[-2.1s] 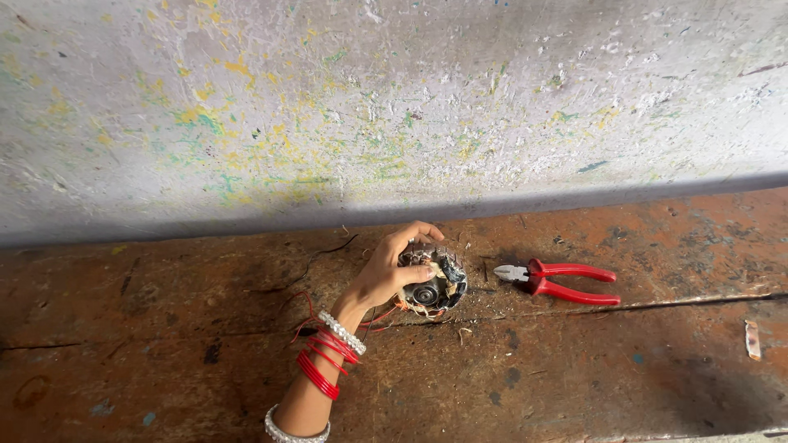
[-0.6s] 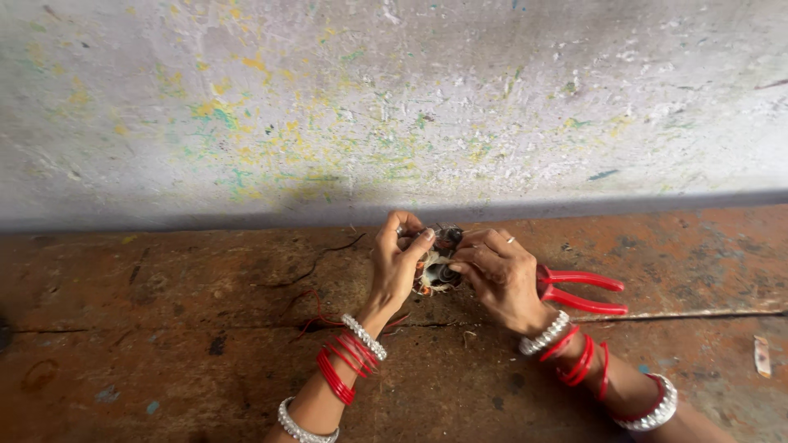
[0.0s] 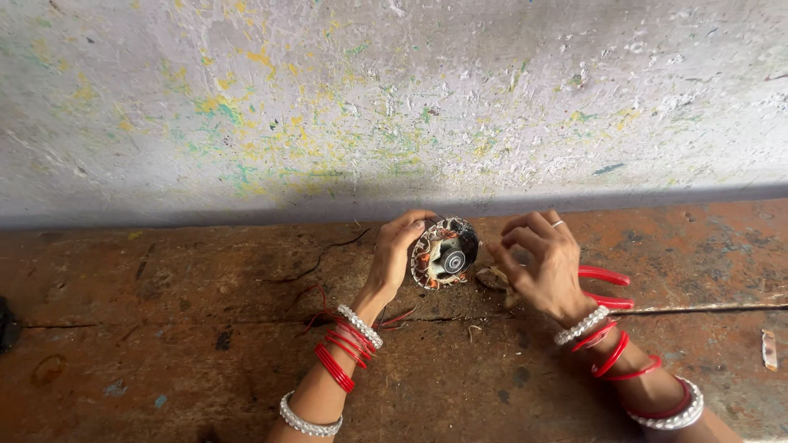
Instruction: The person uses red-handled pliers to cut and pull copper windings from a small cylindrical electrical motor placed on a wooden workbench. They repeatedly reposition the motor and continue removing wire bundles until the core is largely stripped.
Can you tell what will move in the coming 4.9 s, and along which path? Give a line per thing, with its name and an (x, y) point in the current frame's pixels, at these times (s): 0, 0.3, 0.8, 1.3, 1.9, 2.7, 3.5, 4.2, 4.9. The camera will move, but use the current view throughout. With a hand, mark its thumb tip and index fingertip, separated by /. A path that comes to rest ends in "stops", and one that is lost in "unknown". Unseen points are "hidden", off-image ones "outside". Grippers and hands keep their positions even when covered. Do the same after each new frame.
left hand: (422, 225)/(438, 222) (422, 226)/(434, 208) (434, 229)/(439, 223) (426, 225)/(438, 220) (466, 266)/(451, 210) (450, 253)/(442, 213) (453, 253)/(447, 211) (460, 259)/(448, 208) (458, 259)/(450, 216)
right hand: (497, 243)/(502, 240) (460, 251)/(440, 220) (462, 244)/(449, 233) (492, 244)/(484, 240) (480, 240)/(461, 223) (471, 248)/(469, 243) (459, 237)/(465, 226) (507, 225)/(498, 239) (465, 241)/(465, 227)

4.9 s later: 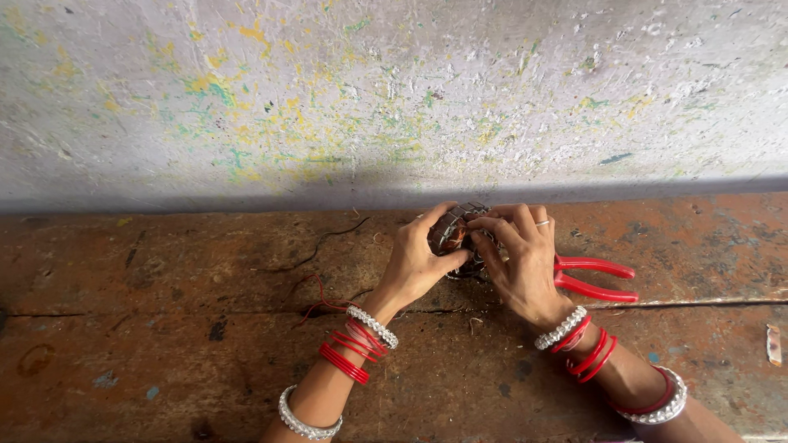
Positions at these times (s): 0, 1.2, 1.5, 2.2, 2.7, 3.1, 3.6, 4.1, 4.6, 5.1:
red-handled pliers: (571, 274) (571, 274) (571, 274) (571, 274) (571, 274) (574, 266) (610, 214) (542, 227) (533, 222) (528, 227)
left hand: (467, 255)/(460, 210) (466, 245)/(450, 200) (467, 243)/(467, 226) (457, 240)/(454, 229) (464, 247)/(460, 224) (469, 244)/(455, 203) stops
right hand: (476, 236)/(477, 222) (496, 230)/(497, 217) (486, 230)/(497, 220) (510, 215)/(506, 197) (528, 270)/(523, 226) (574, 291)/(566, 252) (593, 211)/(577, 201) (550, 239)/(544, 198) (540, 230)/(537, 190) (554, 241)/(544, 195)

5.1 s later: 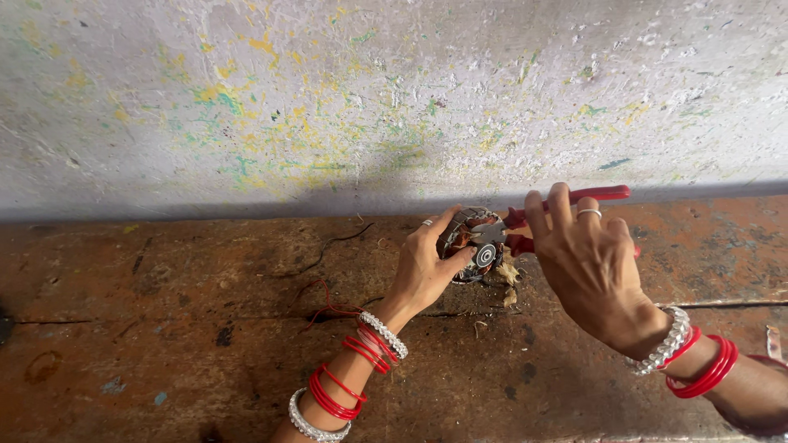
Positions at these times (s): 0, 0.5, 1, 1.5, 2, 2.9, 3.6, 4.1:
small round electric motor with copper windings: (472, 245) (472, 247) (472, 263) (470, 249) stops
red-handled pliers: (532, 229) (535, 227) (538, 230) (558, 272) (565, 287) (565, 287) (556, 287) (572, 263)
left hand: (472, 251)/(457, 205) (470, 254)/(461, 207) (463, 267)/(479, 226) (460, 247)/(458, 208) (469, 242)/(470, 234) (470, 245)/(474, 242) (465, 255)/(460, 220) (449, 240)/(447, 213)
right hand: (556, 243)/(547, 197) (538, 214)/(537, 205) (533, 252)/(529, 251) (558, 287)/(560, 269) (497, 234)/(486, 212) (486, 220)/(488, 215) (567, 318)/(542, 261) (575, 283)/(568, 264)

